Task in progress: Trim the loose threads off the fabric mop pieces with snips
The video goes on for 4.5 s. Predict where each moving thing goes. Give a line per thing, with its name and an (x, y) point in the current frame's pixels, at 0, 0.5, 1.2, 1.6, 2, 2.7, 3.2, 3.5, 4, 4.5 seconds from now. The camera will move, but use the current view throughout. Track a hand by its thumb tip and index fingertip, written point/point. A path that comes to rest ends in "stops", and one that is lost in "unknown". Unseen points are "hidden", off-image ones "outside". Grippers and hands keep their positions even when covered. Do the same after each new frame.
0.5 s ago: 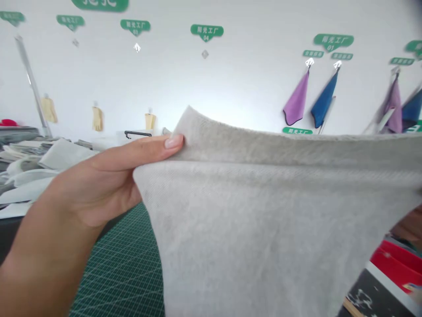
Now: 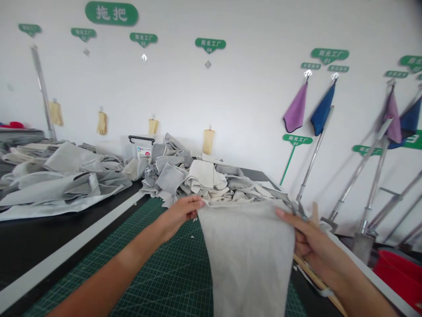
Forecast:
light grey fabric mop piece: (248, 262) (233, 269) (232, 286) (233, 290) (233, 292) stops
left hand: (204, 202)/(204, 206) (208, 220)/(206, 222) (216, 221)/(216, 223) (217, 221)/(217, 223) (215, 220)/(216, 223) (217, 226)/(219, 224) (216, 222)/(217, 223) stops

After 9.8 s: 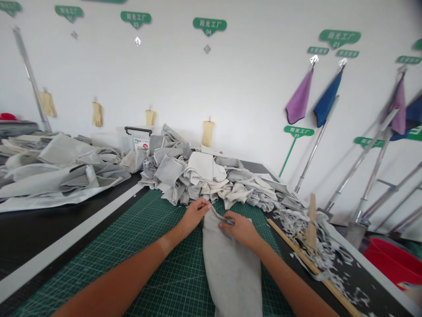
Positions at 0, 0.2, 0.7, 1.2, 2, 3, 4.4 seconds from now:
light grey fabric mop piece: (232, 269) (228, 267) (227, 269) (205, 273) (200, 275) (200, 277) (200, 272)
small blue thread snips: (228, 221) (232, 219) (242, 216) (241, 219) (235, 214) (233, 214) (232, 216)
left hand: (211, 206)/(211, 208) (210, 204)/(209, 206) (199, 218)/(198, 218) (169, 227)/(172, 226) (218, 219)/(213, 225) (216, 214)/(213, 220) (218, 220)/(215, 223)
right hand: (224, 224)/(225, 219) (231, 221)/(230, 220) (239, 219)/(246, 225) (235, 225)/(243, 230) (227, 216)/(233, 220) (224, 216)/(228, 220) (223, 218)/(224, 222)

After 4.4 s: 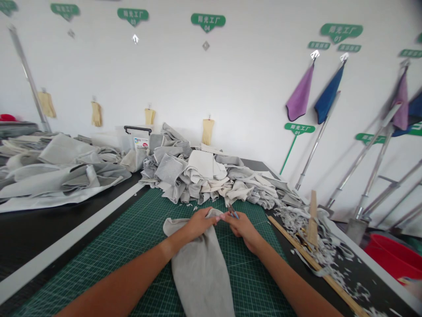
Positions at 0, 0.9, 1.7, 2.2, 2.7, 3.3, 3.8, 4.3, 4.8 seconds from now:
small blue thread snips: (233, 213) (231, 214) (223, 216) hidden hidden hidden hidden hidden hidden

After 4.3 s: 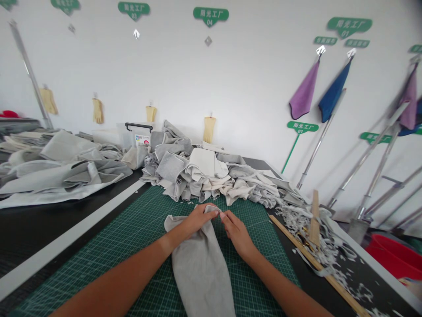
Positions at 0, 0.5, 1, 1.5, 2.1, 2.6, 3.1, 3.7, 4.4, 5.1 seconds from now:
light grey fabric mop piece: (201, 267) (201, 267) (201, 267) (202, 267) (202, 268) (202, 269) (202, 269) (202, 264) (219, 242) (182, 220)
small blue thread snips: hidden hidden hidden hidden hidden hidden hidden (223, 210) (236, 211) (300, 206)
left hand: (219, 212)/(220, 213) (219, 212)/(220, 212) (219, 212)/(219, 214) (219, 211)/(219, 215) (220, 213)/(221, 216) (221, 213)/(221, 216) (221, 212)/(221, 216) (217, 200)/(219, 201) (191, 151)/(195, 151) unknown

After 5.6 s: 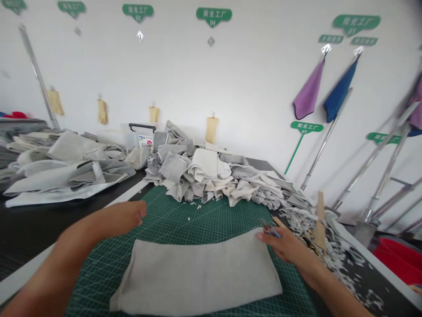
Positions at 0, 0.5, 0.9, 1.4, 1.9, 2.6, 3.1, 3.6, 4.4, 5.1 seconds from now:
light grey fabric mop piece: (201, 276) (209, 274) (211, 275) (210, 275) (209, 276) (209, 276) (209, 276) (209, 277) (203, 277) (202, 277)
small blue thread snips: (272, 231) (262, 233) (265, 234) (265, 234) (263, 236) (263, 237) (262, 237) (262, 238) (259, 239) hidden
left hand: (146, 220)/(146, 218) (253, 227)/(254, 238) (248, 230)/(246, 233) (249, 232)/(248, 237) (246, 233)/(240, 233) (247, 231)/(248, 236) (246, 232)/(245, 232) (247, 231)/(246, 231) stops
right hand: (257, 232)/(267, 242) (251, 233)/(252, 239) (252, 230)/(252, 235) (254, 233)/(253, 233) (251, 235)/(250, 234) (253, 233)/(253, 238) (253, 234)/(253, 238) (253, 235)/(253, 240) (251, 236)/(251, 239) (254, 233)/(257, 246)

